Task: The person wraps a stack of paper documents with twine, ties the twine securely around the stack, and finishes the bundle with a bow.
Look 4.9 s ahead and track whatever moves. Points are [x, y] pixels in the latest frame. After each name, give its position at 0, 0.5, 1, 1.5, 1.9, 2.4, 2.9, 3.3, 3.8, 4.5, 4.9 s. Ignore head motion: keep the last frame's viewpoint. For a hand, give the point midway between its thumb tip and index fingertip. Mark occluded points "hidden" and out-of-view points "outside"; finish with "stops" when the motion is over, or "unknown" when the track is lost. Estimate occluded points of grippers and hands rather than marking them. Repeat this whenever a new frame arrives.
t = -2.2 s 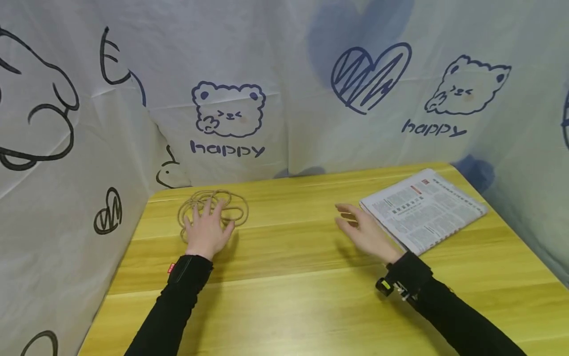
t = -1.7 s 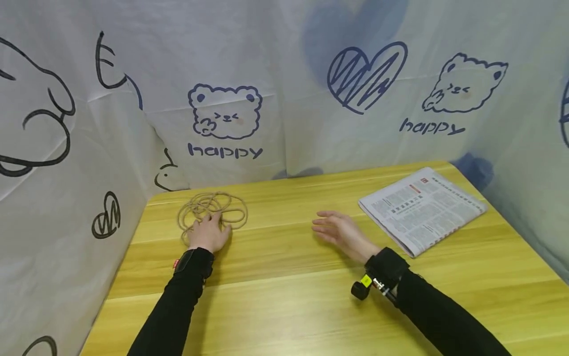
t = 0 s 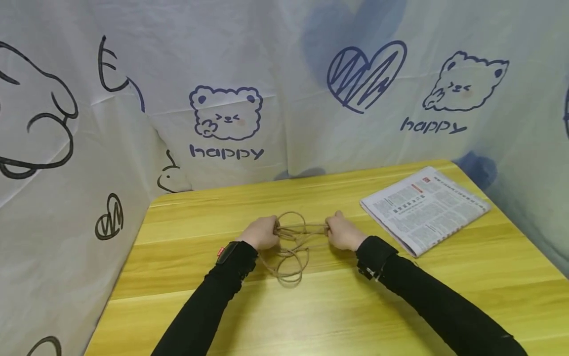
tan twine: [292, 242] [296, 219] [310, 222] [309, 221] [309, 225] [300, 215] [287, 201] [287, 204] [283, 219] [285, 220] [292, 228]
left hand: [277, 231] [246, 222] [217, 213] [317, 218] [314, 213] [292, 211] [215, 187] [178, 197] [207, 207] [286, 225] [295, 230]
right hand: [325, 227] [350, 193] [363, 178] [342, 184] [329, 202] [328, 214] [359, 191] [389, 176] [367, 201] [347, 233] [348, 215]

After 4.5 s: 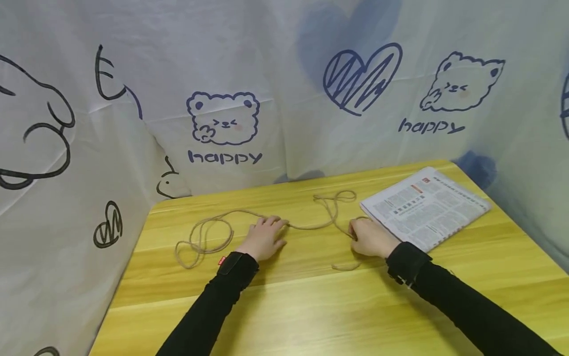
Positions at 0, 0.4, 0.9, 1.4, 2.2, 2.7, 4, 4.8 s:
tan twine: [284, 223] [291, 232] [301, 224] [304, 226] [287, 216] [282, 222] [291, 232] [288, 207]
left hand: [286, 228] [295, 233] [259, 211] [271, 208] [228, 258] unknown
right hand: [347, 235] [348, 217] [387, 191] [373, 216] [330, 242] [343, 212] [373, 221] [395, 192]

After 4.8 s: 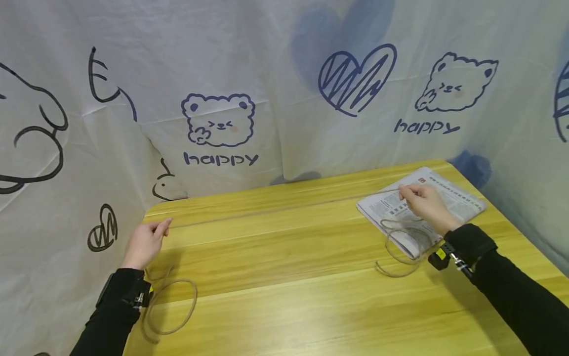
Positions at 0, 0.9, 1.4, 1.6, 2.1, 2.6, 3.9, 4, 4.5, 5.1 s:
tan twine: [284, 209] [289, 212] [289, 212] [289, 211] [291, 212] [291, 213] [288, 212] [287, 212] [286, 221] [291, 226]
left hand: [174, 224] [202, 221] [201, 278] [199, 290] [207, 287] [248, 232] [233, 230] [230, 230] [215, 234] [212, 233]
right hand: [391, 193] [366, 191] [372, 254] [376, 267] [377, 263] [342, 208] [334, 214] [336, 215] [351, 209] [369, 218]

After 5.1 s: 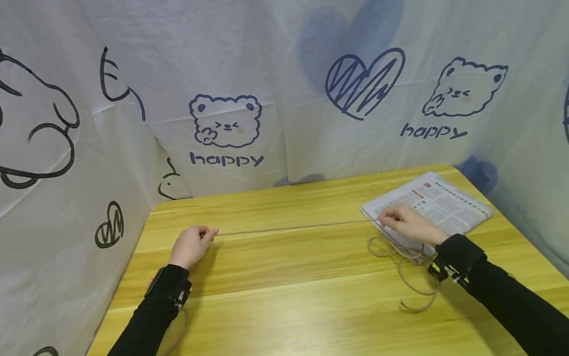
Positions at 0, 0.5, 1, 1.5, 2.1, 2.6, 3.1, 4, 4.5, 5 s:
tan twine: [295, 227] [292, 242] [292, 248] stops
stack of folded newspapers: [427, 214] [427, 214] [427, 214] [427, 214] [427, 214] [427, 214] [422, 211] [419, 206] [417, 203] [416, 179]
left hand: [217, 233] [212, 235] [216, 235] [222, 222] [261, 222] [281, 229] stops
right hand: [373, 221] [362, 230] [357, 230] [369, 221] [428, 210] [442, 219] [431, 216] unknown

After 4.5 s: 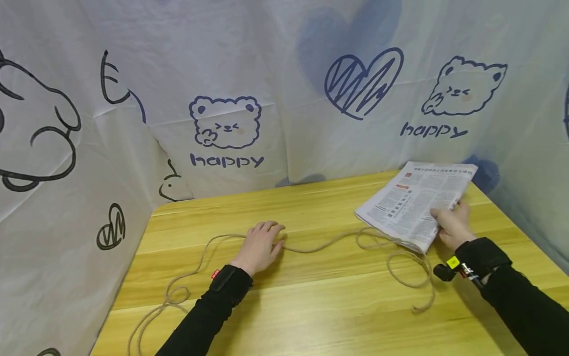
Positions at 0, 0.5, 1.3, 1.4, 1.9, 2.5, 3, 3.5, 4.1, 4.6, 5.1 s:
tan twine: [293, 250] [293, 250] [293, 250] [293, 250] [293, 250] [293, 250] [214, 243] [182, 285] [181, 286] [182, 285] [177, 287]
stack of folded newspapers: [417, 203] [415, 178] [338, 169] [329, 179] [303, 226] [301, 256] [302, 256] [303, 257] [310, 256] stops
left hand: [283, 231] [282, 228] [291, 190] [291, 191] [271, 221] [259, 248] [256, 242] [259, 243] [267, 244] stops
right hand: [429, 200] [431, 176] [366, 170] [357, 175] [326, 209] [329, 231] [334, 241] [335, 239] [341, 238] stops

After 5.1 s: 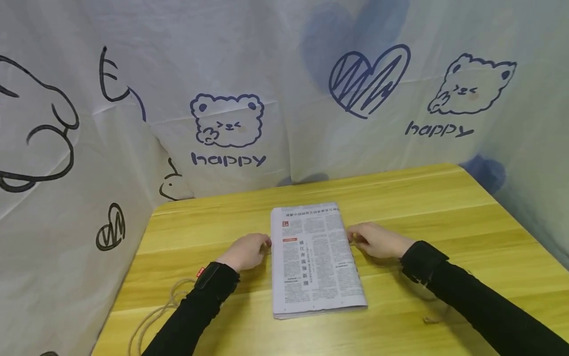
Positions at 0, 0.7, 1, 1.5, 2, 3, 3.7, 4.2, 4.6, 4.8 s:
tan twine: [178, 289] [268, 253] [268, 253] [269, 254] [269, 253] [328, 229] [346, 251] [339, 249] [313, 244] [308, 244]
left hand: [267, 245] [214, 268] [189, 293] [176, 298] unknown
right hand: [347, 239] [394, 244] [404, 256] [406, 254] [406, 228] [401, 207] [392, 197] [356, 189] [306, 207] [319, 220]

